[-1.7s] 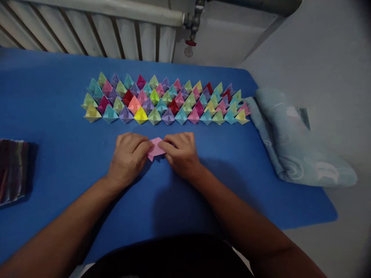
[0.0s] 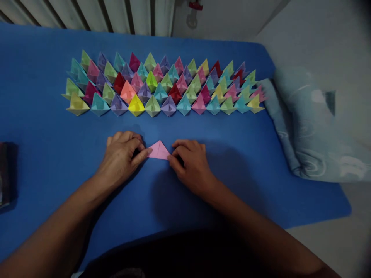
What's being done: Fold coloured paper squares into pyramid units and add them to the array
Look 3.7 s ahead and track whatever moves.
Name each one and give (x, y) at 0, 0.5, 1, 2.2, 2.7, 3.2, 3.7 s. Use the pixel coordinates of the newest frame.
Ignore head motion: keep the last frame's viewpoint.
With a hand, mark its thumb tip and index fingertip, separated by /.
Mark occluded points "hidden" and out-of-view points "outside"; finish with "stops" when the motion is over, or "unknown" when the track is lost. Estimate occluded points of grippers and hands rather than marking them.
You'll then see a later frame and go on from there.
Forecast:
left hand: (149, 148)/(142, 153) (150, 147)/(141, 153) (151, 151)/(148, 151) (135, 168)/(146, 155) (148, 170)/(155, 155) (151, 165)/(154, 159) unknown
right hand: (171, 153)/(173, 160) (171, 154)/(173, 161) (169, 154)/(173, 158) (156, 169)/(152, 150) (156, 171)/(150, 152) (178, 172)/(171, 158) (187, 164)/(180, 161)

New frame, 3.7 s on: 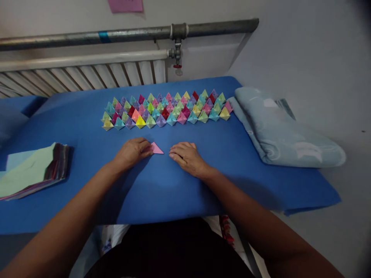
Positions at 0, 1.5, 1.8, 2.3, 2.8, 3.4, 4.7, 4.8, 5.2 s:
pink origami paper: hidden (156, 147) (156, 146) (157, 146) (148, 136) (144, 130) (148, 133) (148, 133) (150, 135)
right hand: (170, 153)/(167, 154) (164, 157)/(158, 149) (163, 156)/(158, 150) (163, 153)/(159, 148) (169, 145)/(165, 140) (149, 136)/(147, 132) (157, 133)/(149, 126) (158, 130)/(152, 126) (151, 131)/(154, 137)

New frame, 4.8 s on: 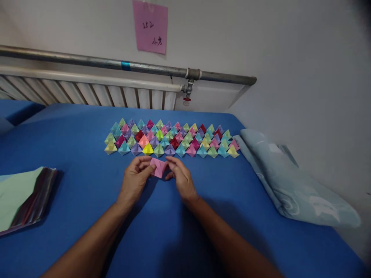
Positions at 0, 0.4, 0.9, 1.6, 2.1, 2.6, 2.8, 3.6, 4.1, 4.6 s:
pink origami paper: (159, 168) (162, 170) (160, 176) (158, 172) (159, 177) (163, 180) (164, 182) stops
left hand: (157, 165)/(152, 159) (162, 168)/(156, 162) (162, 166)/(156, 174) (158, 164)/(152, 171) (161, 169)/(155, 175) (158, 171)/(159, 171) (160, 178)/(163, 180) (162, 188)/(162, 186) (163, 186)/(162, 187) (163, 186)/(168, 181)
right hand: (170, 164)/(163, 158) (163, 166)/(164, 172) (159, 170)/(164, 176) (157, 177)/(162, 184) (156, 181)/(159, 183) (164, 179)/(165, 177) (166, 179)/(164, 180) (173, 185)/(167, 183) (172, 186)/(168, 183) (174, 183)/(167, 182)

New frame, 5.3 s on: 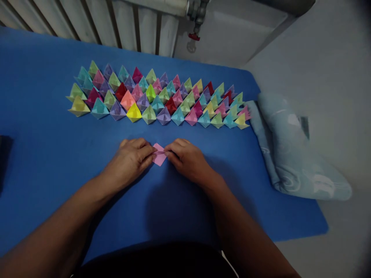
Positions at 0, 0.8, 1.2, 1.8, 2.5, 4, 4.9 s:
left hand: (155, 153)/(157, 154) (152, 154)/(157, 148) (154, 155)/(160, 149) (155, 149)/(155, 153) (155, 147)/(155, 148) (149, 151)/(156, 148) (154, 146)/(158, 145)

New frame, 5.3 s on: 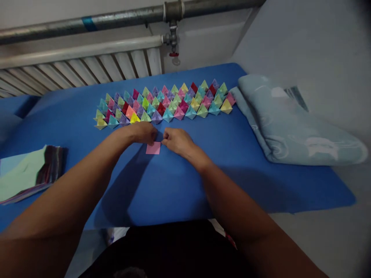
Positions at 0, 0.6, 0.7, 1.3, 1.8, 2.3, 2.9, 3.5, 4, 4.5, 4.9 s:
pink origami paper: (153, 148) (143, 138) (143, 137) (148, 141) (151, 149) (151, 150) (152, 151) (152, 149) (152, 147) stops
left hand: (149, 144)/(151, 142) (142, 140)/(138, 141) (142, 140)/(138, 142) (146, 143)/(147, 143) (146, 153)/(150, 150) (147, 154)/(151, 150) (146, 153)/(151, 153) (147, 153)/(154, 148) (148, 150)/(153, 148) (150, 146)/(153, 147) (149, 143)/(153, 139)
right hand: (165, 140)/(164, 141) (149, 136)/(153, 140) (145, 141)/(148, 142) (151, 142)/(150, 146) (155, 151)/(151, 150) (160, 154)/(153, 151) (162, 153)/(152, 152) (158, 153)/(155, 151) (158, 149)/(157, 151) (157, 146)/(157, 149) (158, 145)/(159, 149)

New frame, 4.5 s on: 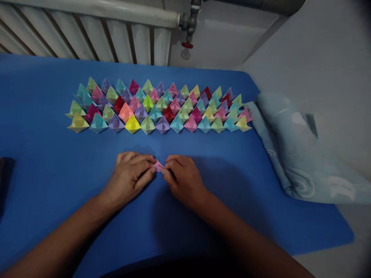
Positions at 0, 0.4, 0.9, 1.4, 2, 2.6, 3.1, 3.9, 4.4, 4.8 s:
pink origami paper: (158, 166) (157, 166) (156, 166) (157, 166) (157, 167) (153, 167) (153, 164) (158, 167) (157, 166) (151, 157)
left hand: (155, 169)/(158, 168) (154, 164)/(158, 157) (155, 163)/(158, 156) (155, 160)/(157, 155) (156, 161)/(161, 157) (151, 161)/(156, 158) (150, 165)/(155, 156) (152, 171)/(155, 170) (153, 169)/(154, 167) (150, 160)/(153, 157)
right hand: (164, 168)/(163, 172) (164, 166)/(164, 171) (164, 165)/(164, 169) (164, 165)/(163, 167) (167, 166)/(166, 169) (158, 167)/(154, 167) (154, 167)/(155, 167) (162, 159)/(163, 154) (172, 142)/(173, 141) (160, 147)/(165, 147)

